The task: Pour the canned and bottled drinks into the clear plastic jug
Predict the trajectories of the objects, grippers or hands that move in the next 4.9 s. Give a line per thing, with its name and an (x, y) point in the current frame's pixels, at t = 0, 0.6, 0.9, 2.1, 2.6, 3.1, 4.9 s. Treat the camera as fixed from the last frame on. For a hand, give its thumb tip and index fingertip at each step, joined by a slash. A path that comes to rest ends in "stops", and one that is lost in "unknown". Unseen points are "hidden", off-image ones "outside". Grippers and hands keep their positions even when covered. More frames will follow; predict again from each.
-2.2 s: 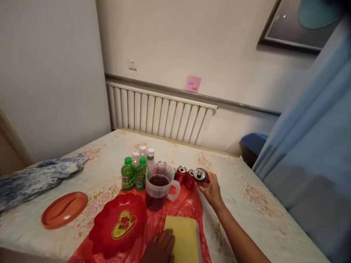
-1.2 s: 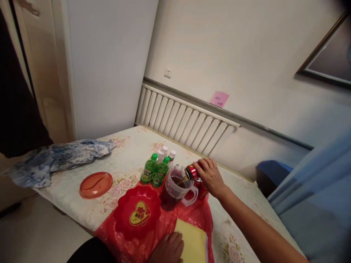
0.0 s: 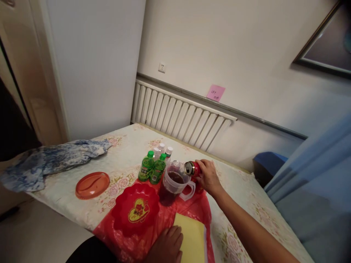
red can with black top band: (193, 169) (197, 187) (193, 186) stops
left hand: (181, 250)/(185, 236) (179, 248)/(182, 235) (175, 244)/(183, 234) (191, 223)/(193, 244) (191, 223)/(191, 240) (190, 223)/(191, 241) (192, 228)/(192, 228)
right hand: (198, 173)/(195, 161) (192, 190)/(196, 184) (196, 194)/(199, 187) (237, 244)/outside (227, 239)/(211, 253) (224, 239)/(211, 253) (203, 209)/(208, 202)

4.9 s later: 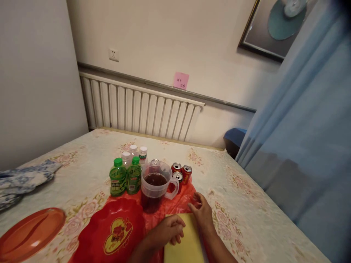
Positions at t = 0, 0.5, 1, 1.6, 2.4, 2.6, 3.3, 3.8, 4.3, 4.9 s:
red can with black top band: (177, 182) (180, 184) (184, 185) (185, 222) (166, 226) (162, 224) (142, 208) (129, 199) (128, 197) (135, 197)
clear plastic jug: (155, 187) (155, 187) (155, 187) (155, 187) (155, 187) (155, 187) (155, 187) (155, 187) (158, 188) (166, 193)
left hand: (182, 228)/(183, 227) (176, 238)/(180, 235) (175, 242)/(179, 238) (170, 251)/(175, 214) (162, 253)/(168, 212) (155, 248)/(163, 210) (133, 228)/(140, 196) (123, 213)/(125, 191) (122, 211)/(124, 191) (127, 212)/(130, 188)

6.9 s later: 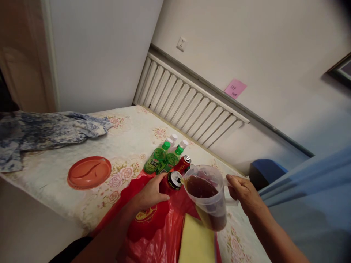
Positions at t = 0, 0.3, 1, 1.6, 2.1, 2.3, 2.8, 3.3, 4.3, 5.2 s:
clear plastic jug: (206, 197) (207, 197) (206, 197) (206, 198) (206, 198) (206, 198) (206, 198) (205, 199) (195, 181) hidden
right hand: (225, 174)/(235, 192) (225, 175)/(235, 191) (224, 174)/(235, 191) (224, 175)/(235, 191) (223, 175)/(235, 191) (223, 175)/(235, 190) (223, 176)/(234, 191) (222, 176)/(233, 193) (219, 178)/(219, 191) unknown

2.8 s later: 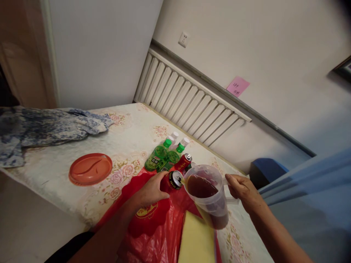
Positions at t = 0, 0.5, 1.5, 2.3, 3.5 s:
red can with black top band: (172, 183) (171, 182) (170, 179) (170, 181) (182, 203)
clear plastic jug: (207, 196) (206, 197) (196, 179) hidden (197, 181)
left hand: (167, 194)/(172, 175) (167, 195)/(173, 174) (166, 191)/(167, 168) (166, 193)/(169, 171) (179, 214)/(187, 191)
right hand: (224, 174)/(235, 189) (224, 174)/(234, 191) (220, 177)/(219, 189) unknown

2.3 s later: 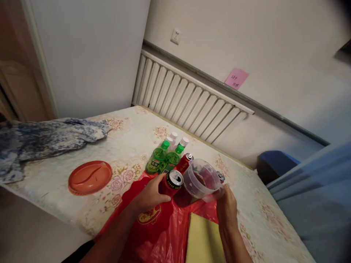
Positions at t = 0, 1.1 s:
red can with black top band: (171, 184) (183, 207)
left hand: (167, 197)/(170, 173) (180, 220)/(188, 194)

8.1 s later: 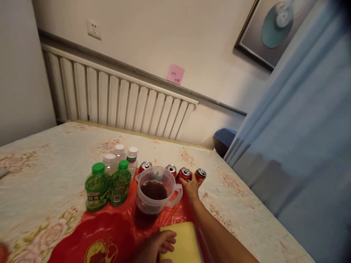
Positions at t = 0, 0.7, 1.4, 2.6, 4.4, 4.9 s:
red can with silver top: (184, 178) (193, 222) (174, 246) (164, 247) hidden (129, 223)
left hand: outside/(176, 237) outside/(172, 225) outside/(174, 236) outside/(168, 227) unknown
right hand: (181, 178)/(187, 171) (196, 232)/(199, 205) outside/(175, 226) outside/(168, 224) (182, 188)/(175, 199) unknown

